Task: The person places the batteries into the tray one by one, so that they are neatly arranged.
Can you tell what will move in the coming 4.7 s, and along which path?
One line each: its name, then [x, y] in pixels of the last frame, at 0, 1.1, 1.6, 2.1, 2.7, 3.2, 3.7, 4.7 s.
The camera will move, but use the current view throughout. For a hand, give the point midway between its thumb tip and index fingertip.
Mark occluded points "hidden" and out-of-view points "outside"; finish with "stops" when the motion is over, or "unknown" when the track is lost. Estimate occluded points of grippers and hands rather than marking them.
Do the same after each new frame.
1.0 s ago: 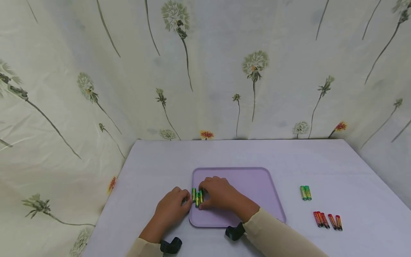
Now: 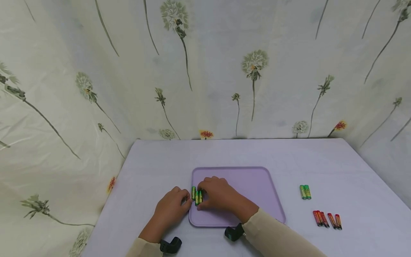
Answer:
right hand: [206, 197] [226, 183] [246, 174] [272, 172] [289, 178] [303, 186] [308, 191] [309, 191]

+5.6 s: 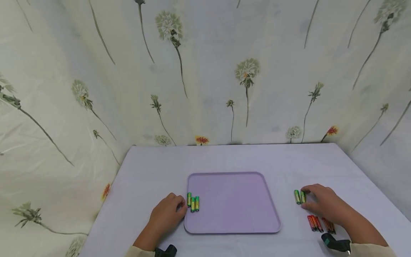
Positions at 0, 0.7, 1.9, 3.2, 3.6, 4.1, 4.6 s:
green and yellow battery: [302, 197] [301, 194] [270, 186] [244, 189] [239, 189] [232, 191] [224, 192]
right hand: [304, 195] [303, 193] [273, 185] [249, 188] [244, 189] [239, 190] [231, 192]

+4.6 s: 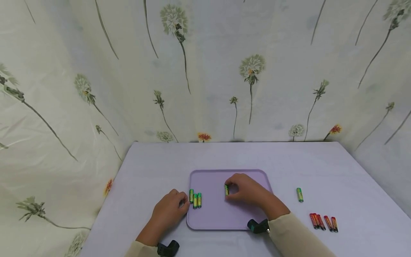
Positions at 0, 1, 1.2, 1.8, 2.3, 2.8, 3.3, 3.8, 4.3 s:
green and yellow battery: [227, 190] [213, 193] [209, 194] [202, 198] stops
right hand: [233, 190] [220, 194] [216, 195] [209, 197] stops

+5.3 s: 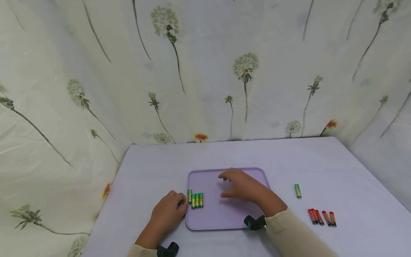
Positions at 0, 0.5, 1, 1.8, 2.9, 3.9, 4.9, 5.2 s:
green and yellow battery: [298, 191] [298, 191] [298, 191] [298, 191] [298, 191] [298, 192] [291, 186] [286, 184]
right hand: [227, 185] [240, 176] [254, 174] [280, 177] [296, 189] [298, 190] [291, 184] [287, 182]

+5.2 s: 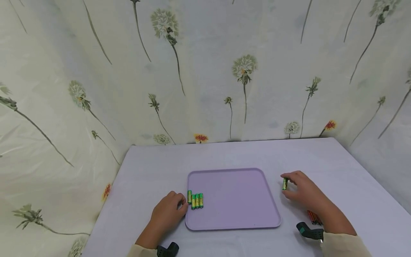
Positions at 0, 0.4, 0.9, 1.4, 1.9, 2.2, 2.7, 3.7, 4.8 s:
green and yellow battery: [285, 184] [278, 184] [266, 183] [258, 184] [250, 189] [247, 190] [244, 191] [232, 193] [211, 197]
right hand: [286, 183] [278, 182] [269, 180] [261, 182] [254, 187] [251, 188] [247, 190] [236, 191] [217, 196]

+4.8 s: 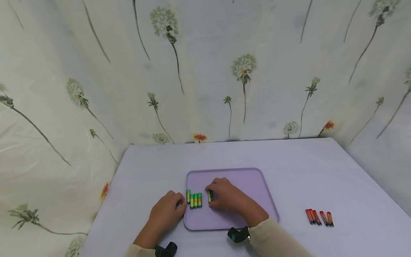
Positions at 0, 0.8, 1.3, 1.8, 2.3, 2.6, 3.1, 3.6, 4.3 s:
right hand: [215, 195] [208, 198] [207, 199] [215, 193] [243, 181] [272, 180] [322, 200] [327, 212] [329, 217]

